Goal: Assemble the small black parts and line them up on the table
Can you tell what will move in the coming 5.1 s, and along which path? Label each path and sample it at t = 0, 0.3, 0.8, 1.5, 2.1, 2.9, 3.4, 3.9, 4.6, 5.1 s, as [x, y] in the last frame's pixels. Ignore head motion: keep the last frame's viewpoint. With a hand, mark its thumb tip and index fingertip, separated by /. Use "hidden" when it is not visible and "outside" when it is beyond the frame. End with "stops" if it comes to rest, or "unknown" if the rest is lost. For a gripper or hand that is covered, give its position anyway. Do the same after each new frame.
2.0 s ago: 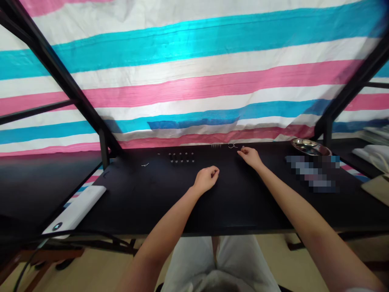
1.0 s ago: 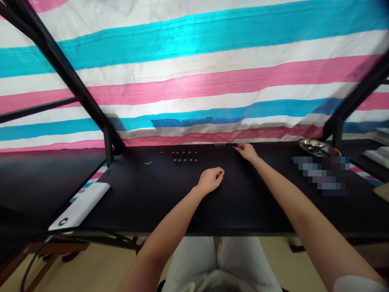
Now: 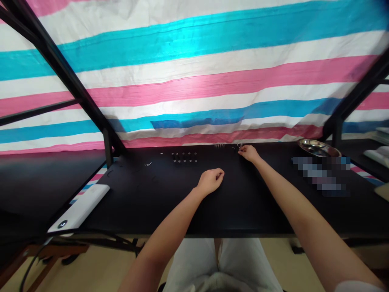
small black part with clear cap: [196, 157] [196, 157] [200, 158] [207, 160] [224, 164] [224, 164] [223, 165] [222, 166] [221, 164] [224, 162]
left hand: [222, 176]/[224, 176] [222, 176]/[224, 176] [200, 162]/[194, 147] [204, 161]/[204, 159] [223, 166]/[218, 164] [219, 168]/[220, 166] [218, 166]/[219, 172] [217, 162]/[218, 175] [218, 160]/[218, 167] [220, 163]/[219, 163]
right hand: [239, 153]/[239, 151] [241, 154]/[243, 152] [244, 157]/[242, 155] [248, 151]/[245, 149] [230, 163]/[230, 165] [231, 163]/[230, 165] [230, 164]/[229, 166] [229, 165]/[228, 167] [229, 167]/[226, 166] [230, 163]/[229, 162]

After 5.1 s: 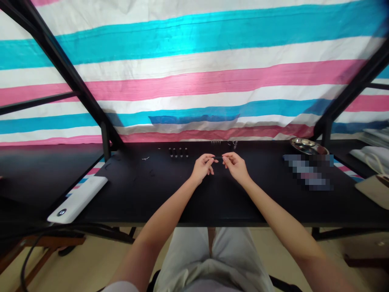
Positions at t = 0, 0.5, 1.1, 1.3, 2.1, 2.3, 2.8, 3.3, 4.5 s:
small black part with clear cap: [218, 157] [218, 157] [218, 156] [221, 154] [217, 160] [217, 162] [217, 166] [233, 146] [233, 146]
left hand: [214, 158]/[214, 158] [213, 157]/[213, 160] [210, 154]/[209, 160] [211, 155]/[210, 159] [216, 159]/[214, 162] [217, 161]/[215, 164] [220, 166]/[217, 168] [217, 167]/[217, 171] [217, 168]/[217, 172]
right hand: [224, 158]/[223, 157] [224, 158]/[223, 157] [228, 155]/[227, 155] [232, 153]/[230, 153] [220, 164]/[220, 163] [217, 168]/[218, 167] [216, 171]/[220, 172] [232, 148]/[234, 150] [233, 151]/[233, 150]

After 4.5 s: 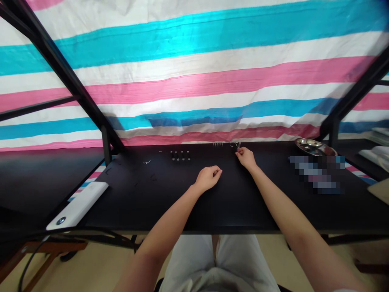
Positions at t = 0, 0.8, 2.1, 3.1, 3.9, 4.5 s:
small black part with clear cap: [188, 156] [188, 156] [194, 157] [216, 165] [216, 165] [217, 168]
left hand: [221, 172]/[221, 176] [221, 172]/[221, 175] [193, 158]/[194, 155] [211, 163]/[210, 163] [215, 162]/[214, 164] [217, 166]/[214, 166]
right hand: [237, 153]/[237, 152] [238, 154]/[239, 153] [231, 164]/[233, 165] [223, 160]/[223, 161] [216, 168]/[216, 168] [215, 172]/[217, 173]

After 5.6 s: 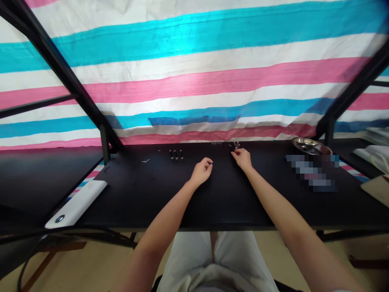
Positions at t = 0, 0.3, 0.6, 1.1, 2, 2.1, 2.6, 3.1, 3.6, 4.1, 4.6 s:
small black part with clear cap: [181, 154] [181, 154] [181, 154] [181, 154] [195, 156] [197, 156] [205, 158] [213, 159] stops
left hand: [211, 166]/[212, 164] [211, 166]/[213, 164] [211, 166]/[213, 164] [211, 167]/[213, 165] [187, 155]/[179, 147] [186, 156]/[182, 149] [202, 155]/[201, 155] [210, 158]/[208, 159] [211, 160]/[209, 159] [208, 159]/[209, 166] [208, 156]/[208, 166]
right hand: [232, 152]/[233, 155] [232, 153]/[233, 155] [236, 155]/[236, 157] [235, 154]/[238, 154] [229, 165]/[231, 166] [226, 166]/[229, 166] [216, 163]/[215, 158] [218, 159]/[218, 159] stops

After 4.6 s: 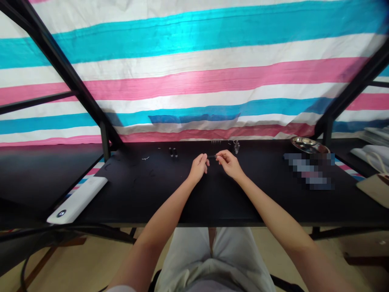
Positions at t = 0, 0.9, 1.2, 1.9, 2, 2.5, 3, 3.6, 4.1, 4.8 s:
small black part with clear cap: [211, 157] [213, 156] [216, 157] [214, 165] [216, 163] [233, 151] [233, 152] [236, 154] stops
left hand: [207, 154]/[207, 164] [206, 154]/[206, 155] [214, 159]/[211, 159] [215, 161]/[211, 161] stops
right hand: [218, 157]/[217, 156] [221, 159]/[219, 158] [219, 159]/[217, 157] [213, 169]/[218, 171] [216, 166]/[220, 168] [231, 154]/[233, 156] [231, 154]/[231, 156] [236, 155]/[237, 156] stops

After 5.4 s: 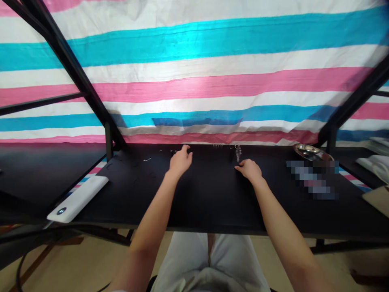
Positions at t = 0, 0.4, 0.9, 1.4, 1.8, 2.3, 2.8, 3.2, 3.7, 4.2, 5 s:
small black part with clear cap: [177, 154] [177, 154] [190, 157] [213, 160] [213, 162] [213, 163] [212, 164] [211, 163] [211, 163] [212, 162] [214, 160]
left hand: [191, 154]/[190, 149] [177, 154]/[177, 148] [188, 156]/[190, 154] [212, 162]/[209, 160] [210, 165]/[208, 164] [209, 164]/[209, 166] [208, 162]/[207, 170] [208, 160]/[209, 168] [207, 160]/[209, 168] stops
right hand: [236, 168]/[239, 166] [231, 164]/[232, 167] [226, 160]/[227, 163] [219, 161]/[218, 161] [219, 161]/[218, 162] [218, 162]/[217, 164] [218, 162]/[217, 164] [218, 163]/[217, 163] [218, 164]/[216, 163] [218, 165]/[216, 162] [226, 158]/[224, 156]

